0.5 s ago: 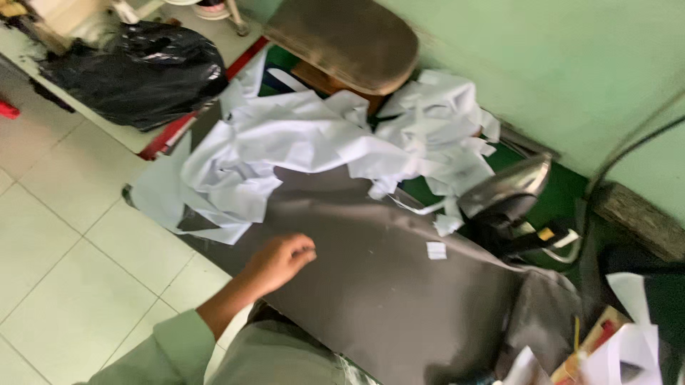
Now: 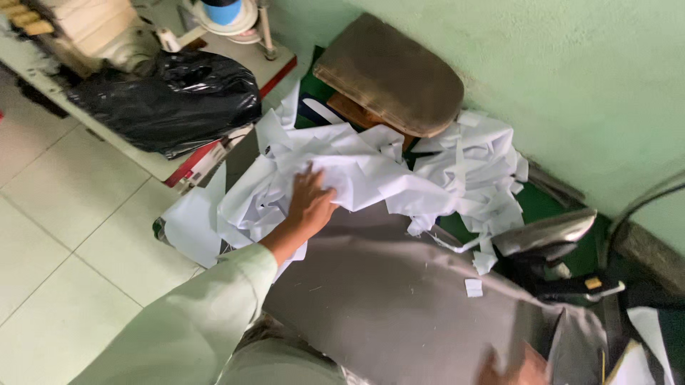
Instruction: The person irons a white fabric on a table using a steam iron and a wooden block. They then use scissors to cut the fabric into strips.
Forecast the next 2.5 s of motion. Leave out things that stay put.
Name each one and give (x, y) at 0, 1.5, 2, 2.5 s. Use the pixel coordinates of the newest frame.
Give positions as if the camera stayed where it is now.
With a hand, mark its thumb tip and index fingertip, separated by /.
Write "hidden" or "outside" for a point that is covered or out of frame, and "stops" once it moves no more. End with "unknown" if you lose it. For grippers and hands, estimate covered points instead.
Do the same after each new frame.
large white fabric piece: (326, 176) (349, 296) (387, 277) (370, 281)
left hand: (337, 211)/(333, 200) (269, 193)/(257, 200) (282, 162)/(276, 167) (256, 240)/(263, 238)
right hand: (488, 353)/(501, 348) (437, 353)/(437, 353) unknown

